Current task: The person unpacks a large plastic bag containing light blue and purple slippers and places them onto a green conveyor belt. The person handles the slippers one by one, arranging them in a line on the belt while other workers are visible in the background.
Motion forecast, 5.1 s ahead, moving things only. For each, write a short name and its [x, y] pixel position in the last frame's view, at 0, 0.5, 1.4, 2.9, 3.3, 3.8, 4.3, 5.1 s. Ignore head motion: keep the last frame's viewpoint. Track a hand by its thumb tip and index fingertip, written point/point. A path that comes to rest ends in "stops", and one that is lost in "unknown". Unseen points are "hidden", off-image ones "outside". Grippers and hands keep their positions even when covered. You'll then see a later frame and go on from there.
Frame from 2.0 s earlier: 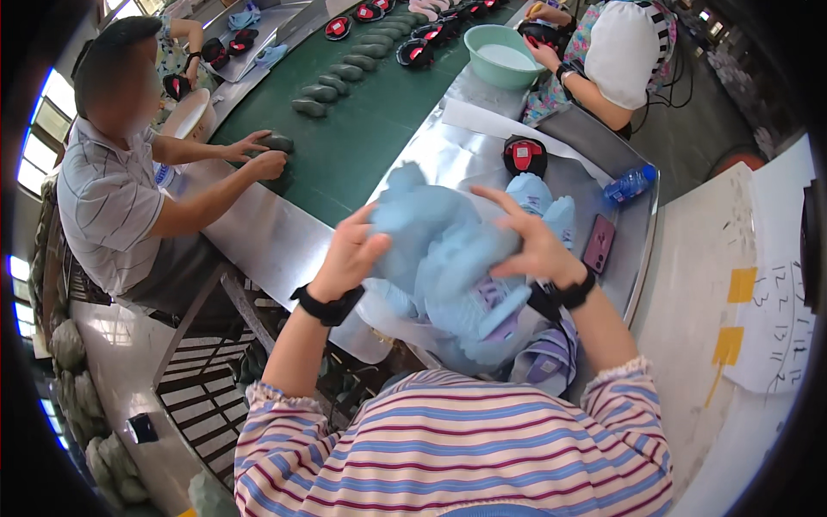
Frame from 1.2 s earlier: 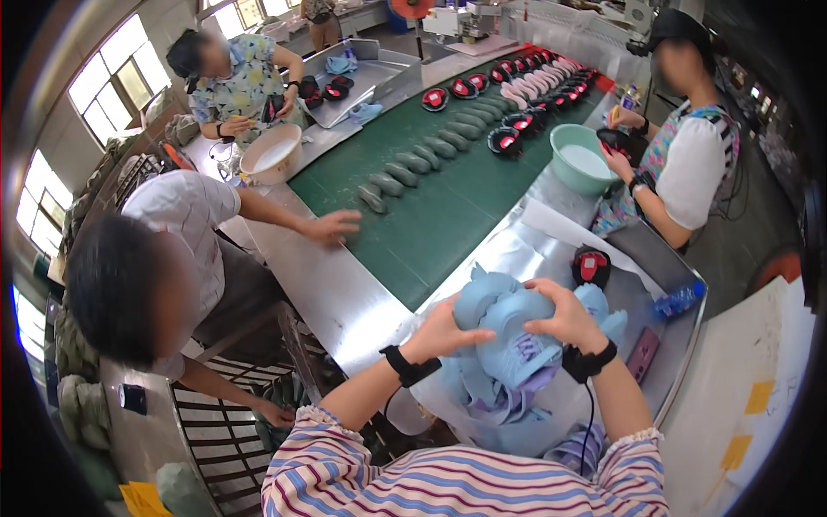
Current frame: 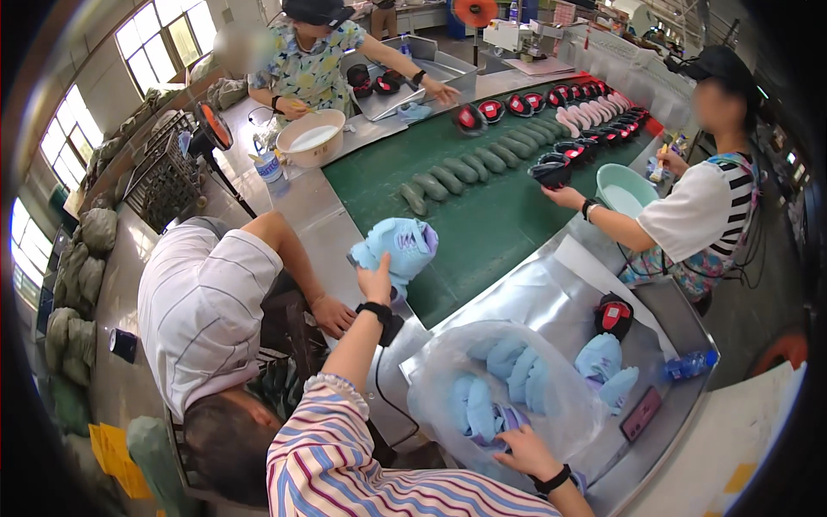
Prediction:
stack of light blue shoe uppers: [397, 251] [350, 172] [384, 196] stops
stack of light blue shoe uppers: [476, 408] [476, 408] [485, 413] [484, 396] [479, 393] [460, 344] [470, 338] [476, 334]
light blue shoe upper with purple lining: hidden hidden hidden hidden hidden [513, 482] [497, 439] [502, 459]
left hand: [386, 255]/[372, 254] [345, 183]/[323, 182] [496, 401]/[504, 380] [475, 417]/[465, 393] [466, 405]/[482, 400] [437, 385]/[446, 357] [471, 382]/[470, 363] [477, 367]/[486, 354]
right hand: [496, 457]/[498, 441] [500, 462]/[503, 448] [504, 434]/[508, 423] [503, 451]/[523, 415] [501, 466]/[516, 431] [519, 479]/[544, 465] [515, 463]/[520, 464] [513, 471]/[543, 446]

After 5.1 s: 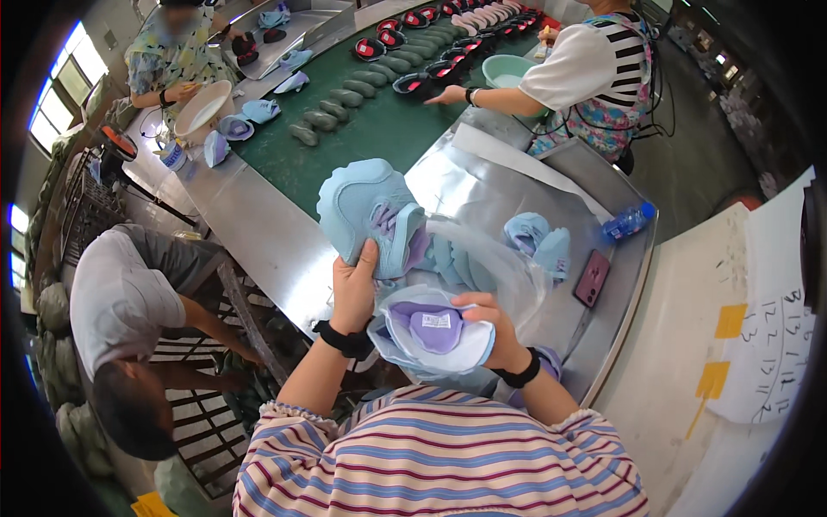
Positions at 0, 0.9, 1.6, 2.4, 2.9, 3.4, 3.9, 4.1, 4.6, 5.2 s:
clear plastic bag: [478, 271] [478, 271] [429, 287] [444, 293] [440, 285] stops
stack of light blue shoe uppers: [371, 217] [376, 307] [303, 308] [374, 325] stops
light blue shoe upper with purple lining: hidden hidden hidden [471, 345] [466, 339] [500, 303] [472, 345] [469, 350] [455, 331] [467, 368]
left hand: [372, 240]/[381, 229] [360, 315]/[317, 266] [281, 315]/[276, 298] [366, 319]/[372, 303] stops
right hand: [454, 346]/[466, 304] [418, 324]/[414, 272] [413, 295]/[406, 276] [481, 260]/[477, 233] [477, 349]/[481, 320] [504, 303]/[491, 292] [493, 371]/[471, 342] [485, 381]/[476, 363] [452, 307]/[447, 304] [449, 354]/[443, 332]

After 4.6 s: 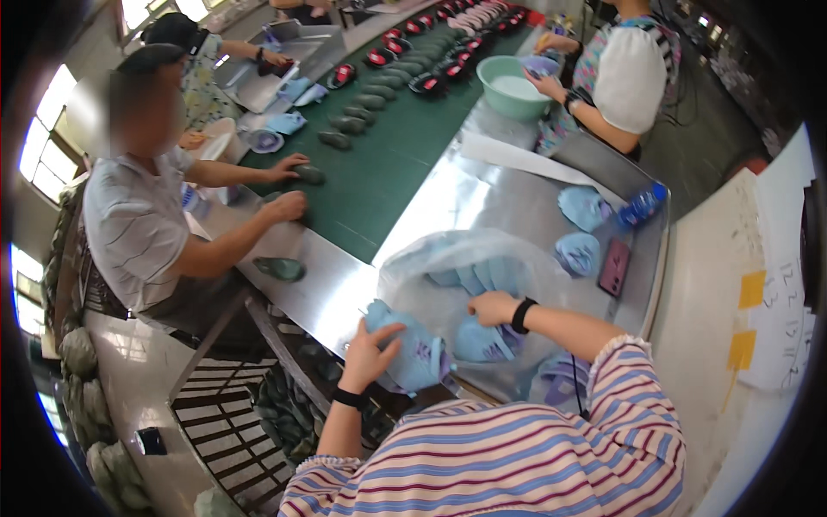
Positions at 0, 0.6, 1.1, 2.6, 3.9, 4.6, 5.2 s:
clear plastic bag: [468, 291] [468, 291] [468, 291] [468, 310] stops
stack of light blue shoe uppers: [408, 346] [407, 347] [408, 347] [408, 350] [391, 338] [406, 344] [407, 344]
light blue shoe upper with purple lining: [488, 339] [503, 373] [509, 367] [590, 217] [590, 217] hidden hidden
light blue shoe upper with purple lining: hidden hidden hidden hidden [497, 337] [480, 340] [478, 338]
left hand: [399, 343]/[401, 326] [401, 340]/[404, 324] [399, 340]/[402, 324] [396, 340]/[400, 324] [382, 331]/[386, 316] [396, 342]/[398, 325] [398, 339]/[400, 323]
right hand: [483, 316]/[477, 313] [484, 362]/[477, 340] [522, 344]/[507, 337] [481, 256]/[483, 247] [518, 337]/[502, 332] [505, 338]/[494, 300] [511, 365]/[501, 356]

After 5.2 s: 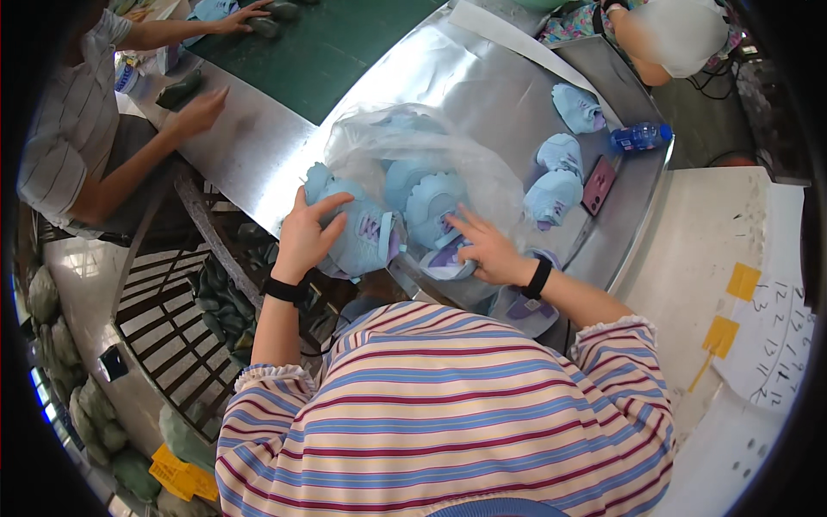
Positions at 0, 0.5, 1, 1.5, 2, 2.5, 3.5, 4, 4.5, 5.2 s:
stack of light blue shoe uppers: [354, 225] [329, 184] [386, 198] [353, 194] [352, 196] [345, 189] [333, 201] [334, 202] [324, 204] [310, 198]
light blue shoe upper with purple lining: [439, 226] [471, 207] [425, 243] hidden hidden hidden hidden hidden hidden hidden
bunch of light blue shoe uppers: [413, 184] [413, 184] [413, 184] [413, 184] [417, 189] [407, 193] [561, 131] [563, 191] [540, 158] [541, 97]
left hand: [343, 219]/[348, 198] [321, 210]/[332, 193] [379, 225]/[388, 204] [330, 194]/[312, 175] [328, 190]/[317, 180] [311, 182]/[307, 175] [309, 194]/[290, 183] [312, 196]/[294, 181] [302, 197]/[286, 182] [291, 198]/[274, 186]
right hand: [474, 264]/[465, 253] [500, 211]/[490, 190] [443, 229]/[430, 193] [447, 199]/[448, 163] [417, 187]/[423, 143] [410, 202]/[412, 153] [520, 172]/[568, 137] [568, 219]/[555, 174] [563, 160]/[553, 143] [474, 159]/[457, 150]

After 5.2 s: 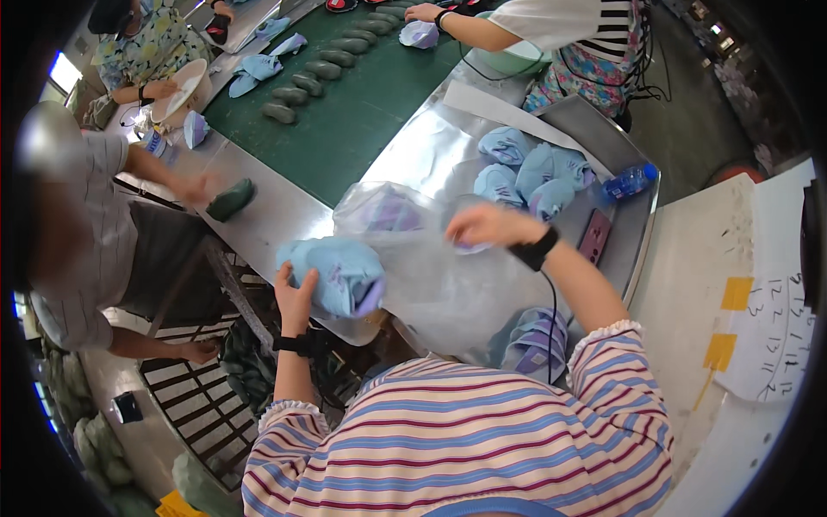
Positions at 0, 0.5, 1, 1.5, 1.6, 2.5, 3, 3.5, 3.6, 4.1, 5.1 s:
clear plastic bag: [433, 271] [424, 268] [418, 254] [424, 270] stops
stack of light blue shoe uppers: [333, 274] [365, 295] [364, 300] [352, 290] [354, 292] [352, 259] [325, 251] [378, 223] [377, 222] [299, 158] [312, 123]
stack of light blue shoe uppers: [385, 211] [385, 211] [376, 202] [421, 219] [445, 178] [479, 191] [493, 151] stops
left hand: [318, 274]/[301, 263] [359, 288]/[342, 271] [367, 293]/[350, 273] [351, 279]/[332, 262] [350, 281]/[332, 263] [345, 245]/[360, 231] [298, 251]/[297, 237] [384, 255]/[366, 222] [382, 249]/[363, 217] [306, 179]/[290, 176] [317, 128]/[305, 122]
right hand: [474, 236]/[459, 229] [410, 200]/[399, 179] [382, 214]/[364, 199] [454, 218]/[431, 191] [480, 186]/[462, 165] [522, 193]/[501, 181] [495, 182]/[496, 164] [412, 272]/[429, 207] [418, 272]/[433, 211] [407, 268]/[400, 239] [401, 313]/[393, 300]

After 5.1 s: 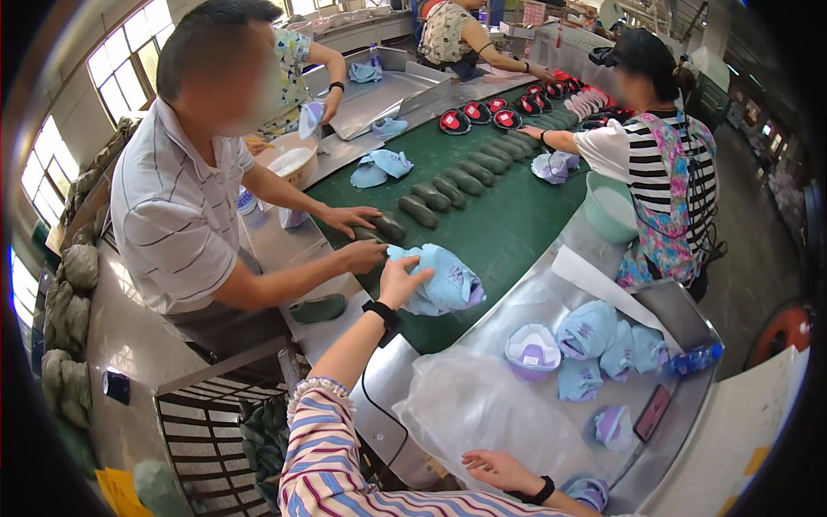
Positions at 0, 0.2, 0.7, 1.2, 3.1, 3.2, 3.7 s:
clear plastic bag: [488, 420] [488, 420] [488, 420] [485, 431] outside hidden hidden
stack of light blue shoe uppers: [435, 279] [434, 274] [353, 162] [348, 187] hidden hidden hidden
left hand: [431, 274]/[418, 260] [436, 271]/[426, 256] [362, 185]/[351, 167] [431, 410]/[419, 369] outside outside unknown
right hand: [472, 472]/[466, 458] [470, 475]/[464, 460] [474, 473]/[468, 457] [527, 458]/[545, 415] unknown

